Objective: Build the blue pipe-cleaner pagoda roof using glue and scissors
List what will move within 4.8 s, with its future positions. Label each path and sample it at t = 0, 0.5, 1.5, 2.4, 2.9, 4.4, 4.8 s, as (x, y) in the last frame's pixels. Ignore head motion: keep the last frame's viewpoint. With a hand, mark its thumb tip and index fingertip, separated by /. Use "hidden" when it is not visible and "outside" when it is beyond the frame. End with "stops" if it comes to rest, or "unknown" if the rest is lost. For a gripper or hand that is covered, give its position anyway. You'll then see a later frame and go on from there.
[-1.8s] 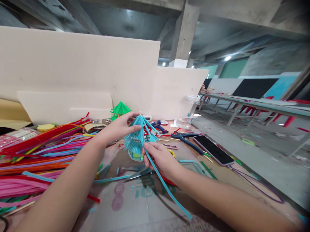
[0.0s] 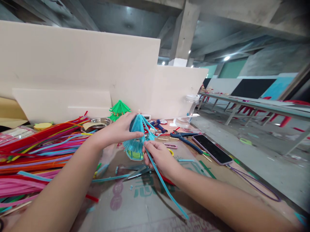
blue pipe-cleaner pagoda: (138, 139) (137, 138) (136, 138) (138, 140) (133, 137) (133, 140) (133, 135)
long blue pipe cleaner: (163, 182) (161, 182) (160, 183) (147, 189) (141, 184) (161, 178) (148, 176)
left hand: (144, 134)/(142, 116) (145, 127)/(140, 117) (140, 113)/(138, 116) (141, 114)/(139, 115) (136, 111)/(134, 113) (141, 109)/(139, 114) (134, 108)/(133, 112)
right hand: (143, 141)/(142, 151) (143, 141)/(142, 152) (142, 143)/(141, 154) (149, 155)/(154, 164) (168, 144)/(165, 143) (148, 134)/(151, 145) (150, 136)/(151, 142)

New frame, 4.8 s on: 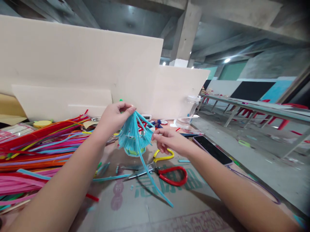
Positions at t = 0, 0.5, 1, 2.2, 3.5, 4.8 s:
blue pipe-cleaner pagoda: (135, 135) (131, 136) (131, 133) (139, 139) stops
scissors with red and yellow handles: (156, 169) (158, 169) (171, 158) (176, 151) (171, 154) (172, 155)
long blue pipe cleaner: (150, 177) (136, 191) (159, 185) (136, 194) (139, 194) (147, 194)
blue pipe cleaner: (111, 179) (111, 179) (120, 147) (118, 163) stops
left hand: (137, 108)/(135, 112) (134, 110)/(131, 114) (131, 106)/(127, 110) (144, 114)/(141, 116) stops
right hand: (152, 136)/(153, 142) (166, 175)/(149, 162) (177, 160)/(166, 160) (175, 162)/(170, 154) (170, 162)/(163, 160) (171, 165)/(168, 160)

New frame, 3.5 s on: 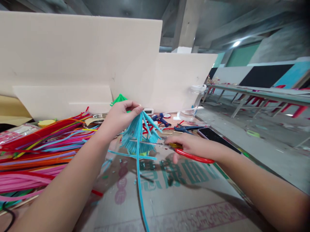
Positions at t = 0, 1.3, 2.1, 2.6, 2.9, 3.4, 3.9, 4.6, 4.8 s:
scissors with red and yellow handles: (173, 148) (175, 149) (173, 157) (165, 158) stops
long blue pipe cleaner: (140, 190) (149, 190) (128, 205) stops
left hand: (145, 107)/(142, 112) (144, 107)/(140, 111) (137, 104)/(136, 109) (140, 109)/(137, 111) stops
right hand: (173, 157)/(166, 154) (175, 159)/(171, 154) (174, 162)/(168, 162) (172, 155)/(164, 153) (155, 124)/(150, 125) (141, 117)/(135, 116) (143, 118)/(137, 117) (145, 115)/(140, 115) (144, 122)/(148, 130)

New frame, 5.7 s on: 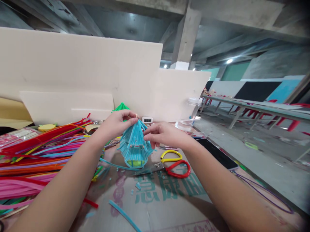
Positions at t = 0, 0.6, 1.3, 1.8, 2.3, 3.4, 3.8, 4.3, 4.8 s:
scissors with red and yellow handles: (164, 166) (164, 166) (164, 166) (164, 166) (164, 166) (167, 168) (190, 164) (176, 155) (174, 158)
right hand: (144, 138)/(146, 142) (143, 143)/(148, 148) (139, 138)/(147, 146) (142, 139)/(145, 145) (144, 144)/(145, 144) (173, 168)/(165, 166) (195, 177)/(177, 163) (177, 166)/(172, 157) (174, 169)/(167, 160)

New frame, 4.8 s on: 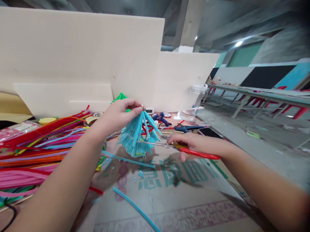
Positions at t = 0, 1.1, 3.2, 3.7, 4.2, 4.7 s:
blue pipe-cleaner pagoda: (139, 134) (141, 134) (128, 128) stops
scissors with red and yellow handles: (176, 148) (173, 147) (162, 150) (168, 146) stops
blue pipe cleaner: (128, 160) (128, 160) (128, 160) (122, 153) (123, 153) (122, 159)
left hand: (144, 108)/(143, 111) (145, 109)/(144, 111) (129, 103)/(130, 106) stops
right hand: (177, 158)/(170, 149) (172, 159)/(164, 150) (162, 154)/(161, 153) (147, 149)/(146, 151) (149, 154)/(150, 155) (145, 147)/(154, 160)

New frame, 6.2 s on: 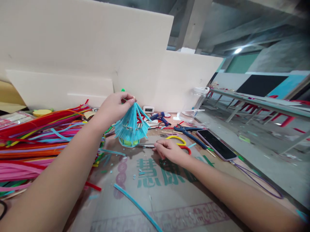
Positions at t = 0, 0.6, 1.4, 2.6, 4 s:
blue pipe-cleaner pagoda: (131, 126) (128, 125) (123, 118) (139, 133) (137, 133)
left hand: (136, 100)/(135, 103) (131, 99)/(128, 102) (113, 86)/(114, 88) (144, 104)/(141, 107) (146, 105)/(143, 109)
right hand: (153, 142)/(162, 154) (152, 150)/(155, 161) (175, 159)/(182, 175) (165, 134)/(165, 131) (141, 136)/(141, 133)

